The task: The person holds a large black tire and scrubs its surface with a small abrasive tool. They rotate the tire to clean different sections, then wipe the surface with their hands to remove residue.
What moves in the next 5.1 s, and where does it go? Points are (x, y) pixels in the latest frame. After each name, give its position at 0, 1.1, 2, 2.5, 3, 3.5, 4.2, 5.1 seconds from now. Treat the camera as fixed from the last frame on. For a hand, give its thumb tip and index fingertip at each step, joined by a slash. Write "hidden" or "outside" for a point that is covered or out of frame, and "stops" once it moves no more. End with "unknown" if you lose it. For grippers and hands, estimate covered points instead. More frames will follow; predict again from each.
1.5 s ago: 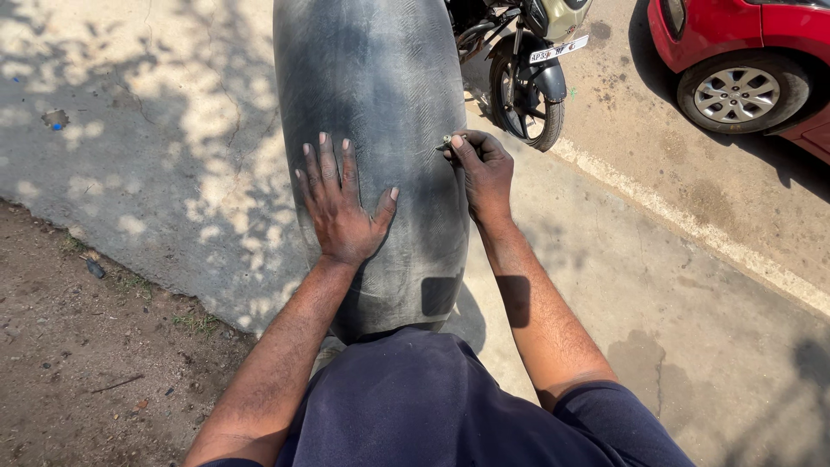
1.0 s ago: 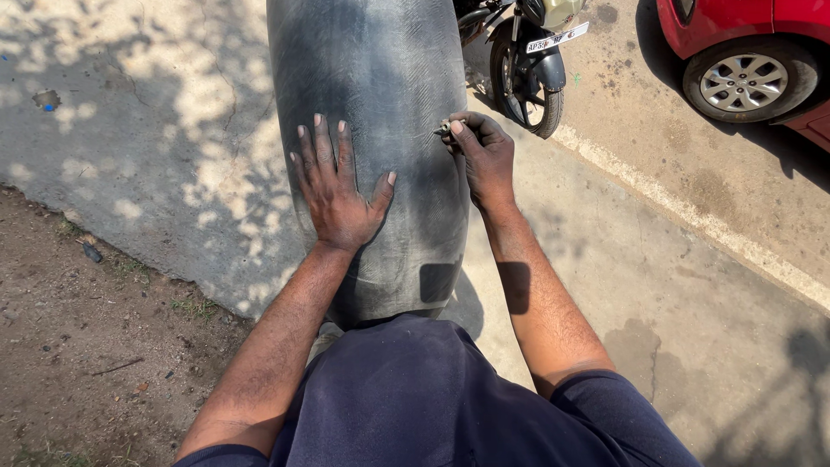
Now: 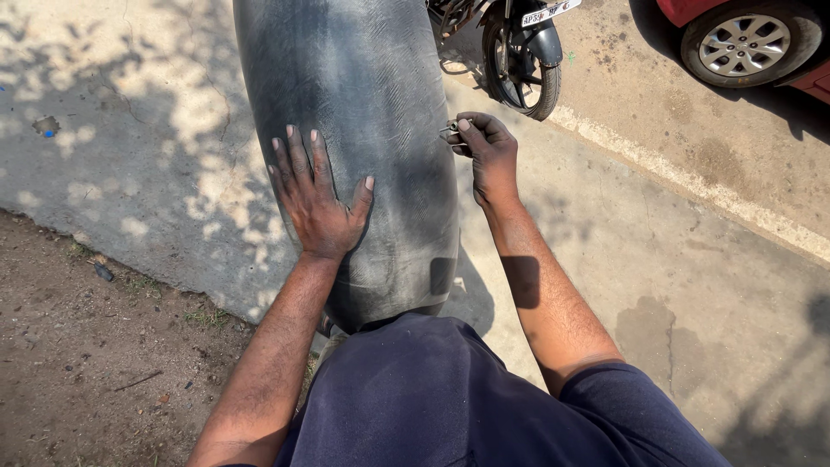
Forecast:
large black inflated inner tube: (357, 149) (334, 129) (89, 227) outside outside outside outside outside
small metal tool: (450, 128) hidden hidden outside hidden hidden hidden hidden
left hand: (371, 177)/(315, 133) (240, 220)/(271, 220) outside/(7, 309) (19, 177)/outside (61, 202)/outside outside outside outside
right hand: (464, 122)/(460, 118) (375, 142)/(362, 146) (183, 135)/(186, 142) outside outside (66, 103)/(74, 109) outside outside

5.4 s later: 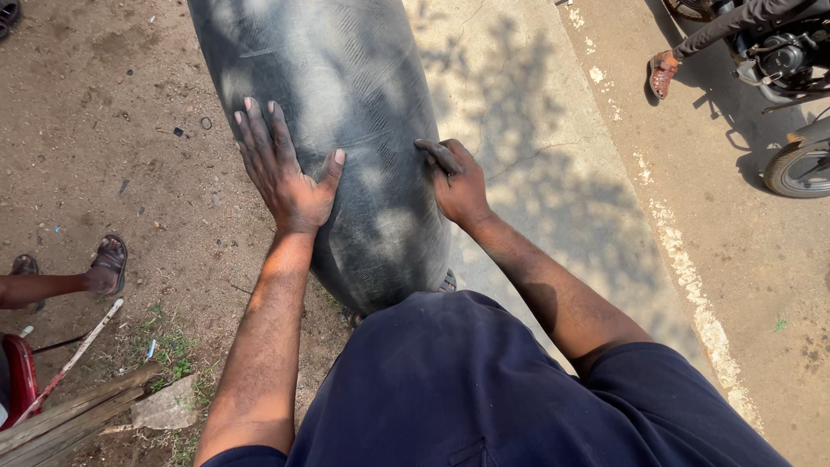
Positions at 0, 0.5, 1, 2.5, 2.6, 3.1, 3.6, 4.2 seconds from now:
large black inflated inner tube: (337, 136) (340, 129) (343, 131) (355, 131) (352, 123) (342, 127) (352, 133) (295, 88)
left hand: (349, 152)/(274, 104) (352, 145)/(275, 95) (356, 143)/(282, 92) (267, 185)/(300, 173) (252, 157)/(285, 142) (289, 78)/(220, 58) (415, 187)/(378, 132) (263, 88)/(174, 74)
right hand: (431, 160)/(417, 145) (427, 158)/(415, 144) (421, 162)/(399, 144) (449, 166)/(442, 161) (451, 133)/(441, 134) (431, 51)/(409, 21) (428, 26)/(411, 5) (390, 167)/(376, 164)

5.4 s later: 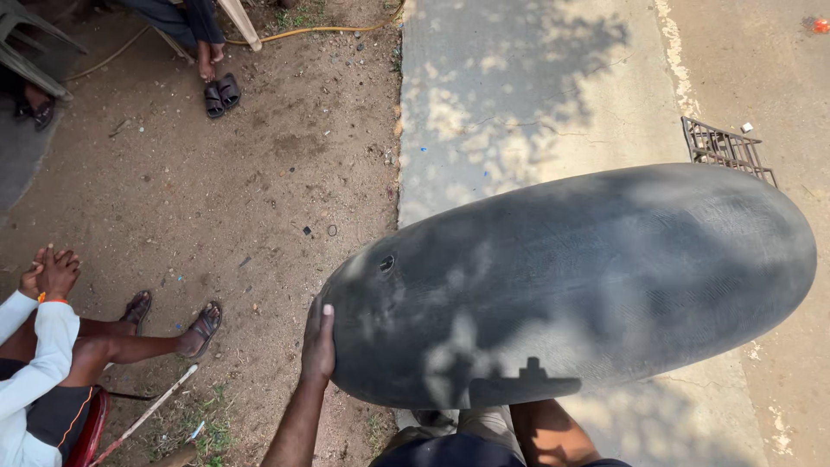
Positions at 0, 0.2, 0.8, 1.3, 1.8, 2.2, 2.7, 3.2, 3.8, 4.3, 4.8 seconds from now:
large black inflated inner tube: (564, 285) (565, 279) (495, 319) (524, 332) (517, 319) (521, 308) (496, 317) (522, 323) (524, 310) (526, 311) (555, 294)
small metal tool: hidden hidden hidden hidden hidden hidden hidden (654, 248) (599, 326) (552, 394) hidden
left hand: (328, 301)/(319, 289) (363, 290)/(340, 257) (246, 284)/(263, 304) (517, 290)/(480, 228) (554, 264)/(523, 215) (342, 313)/(318, 277) (492, 296)/(455, 220) (291, 291)/(297, 289) (461, 271)/(424, 214) (380, 267)/(362, 234) (413, 287)/(387, 244)
right hand: (498, 296)/(485, 287) (505, 290)/(493, 280) (545, 310)/(530, 295) (549, 346)/(533, 332) (771, 288)/(761, 267) (642, 218)/(634, 201) (566, 228)/(562, 211) (644, 248)/(635, 232) (642, 210)/(635, 197) (547, 375)/(530, 360) (513, 312)/(494, 306)

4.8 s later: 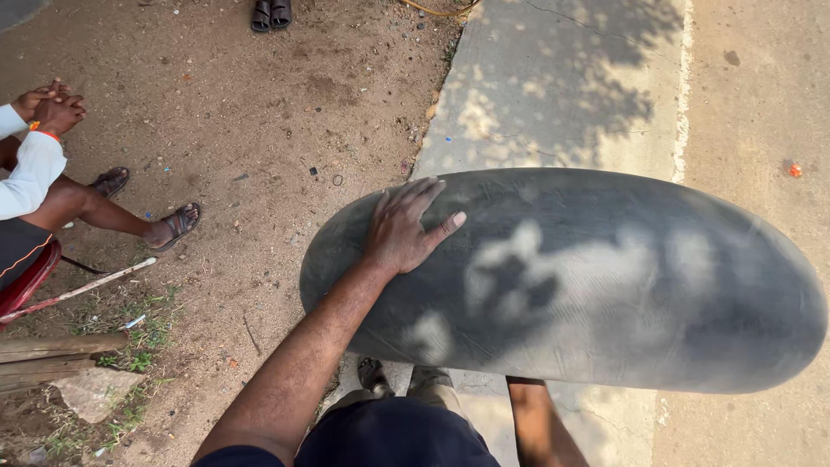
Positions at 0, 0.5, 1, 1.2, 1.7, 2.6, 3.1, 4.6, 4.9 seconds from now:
large black inflated inner tube: (562, 276) (538, 262) (500, 267) (500, 260) (536, 262) (475, 259) (479, 253) (545, 264) (542, 266)
left hand: (454, 223)/(433, 185) (402, 220)/(373, 170) (478, 193)/(449, 150) (508, 188)/(476, 150) (527, 180)/(500, 144) (420, 138)/(390, 133) (435, 141)/(408, 131) (551, 291)/(537, 231) (453, 240)/(430, 193)
right hand: (510, 288)/(493, 280) (507, 264)/(493, 247) (527, 292)/(525, 272) (589, 344)/(581, 326) (494, 281)/(492, 252) (662, 200)/(657, 197) (659, 202)/(651, 199) (601, 165)/(598, 168) (588, 180)/(588, 179)

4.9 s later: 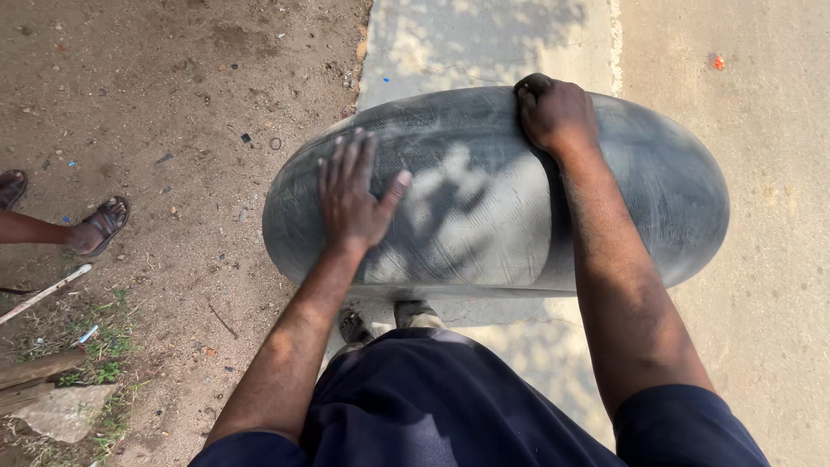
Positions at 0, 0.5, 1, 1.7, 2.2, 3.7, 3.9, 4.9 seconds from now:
large black inflated inner tube: (493, 192) (490, 197) (534, 227) (476, 194) (463, 230) (449, 168) (450, 177) (482, 214)
left hand: (400, 181)/(369, 136) (460, 115)/(430, 86) (435, 182)/(418, 140) (381, 154)/(337, 94) (495, 175)/(469, 121) (528, 231)/(534, 178) (464, 197)/(444, 142) (329, 119)/(325, 134)
right hand: (526, 95)/(526, 95) (492, 187)/(479, 175) (461, 247)/(446, 242) (484, 197)/(466, 185) (510, 239)/(495, 228) (537, 57)/(537, 57) (542, 68)/(540, 67) (587, 135)/(582, 124)

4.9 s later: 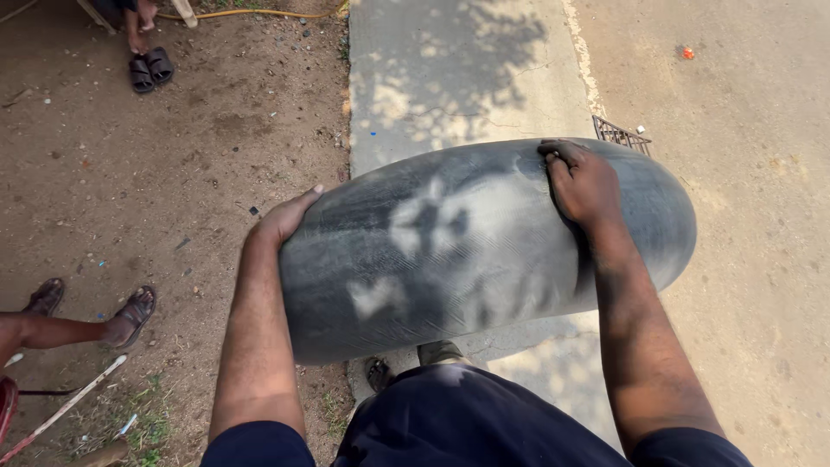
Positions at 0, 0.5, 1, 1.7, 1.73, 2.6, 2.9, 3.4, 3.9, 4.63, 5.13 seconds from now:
large black inflated inner tube: (473, 246) (481, 232) (478, 216) (507, 224) (505, 220) (459, 234) (458, 213) (447, 233) (444, 233) (449, 235) (448, 226)
small metal tool: hidden hidden (453, 329) hidden hidden hidden (436, 329) (639, 131) (590, 114) (610, 131) (617, 130)
left hand: (319, 186)/(319, 199) (370, 180)/(344, 167) (452, 150)/(412, 121) (340, 218)/(313, 196) (363, 214)/(330, 182) (421, 174)/(390, 148) (446, 129)/(411, 110) (445, 162)/(414, 134) (330, 215)/(293, 190) (372, 190)/(352, 165) (264, 211)/(268, 221)
right hand: (552, 157)/(545, 148) (561, 134)/(554, 125) (453, 336)/(443, 338) (449, 244)/(436, 240) (449, 242)/(436, 237) (494, 265)/(479, 263) (432, 332)/(416, 326) (654, 117)/(637, 113) (578, 116)/(557, 112) (605, 140)/(598, 133) (612, 135)/(605, 128)

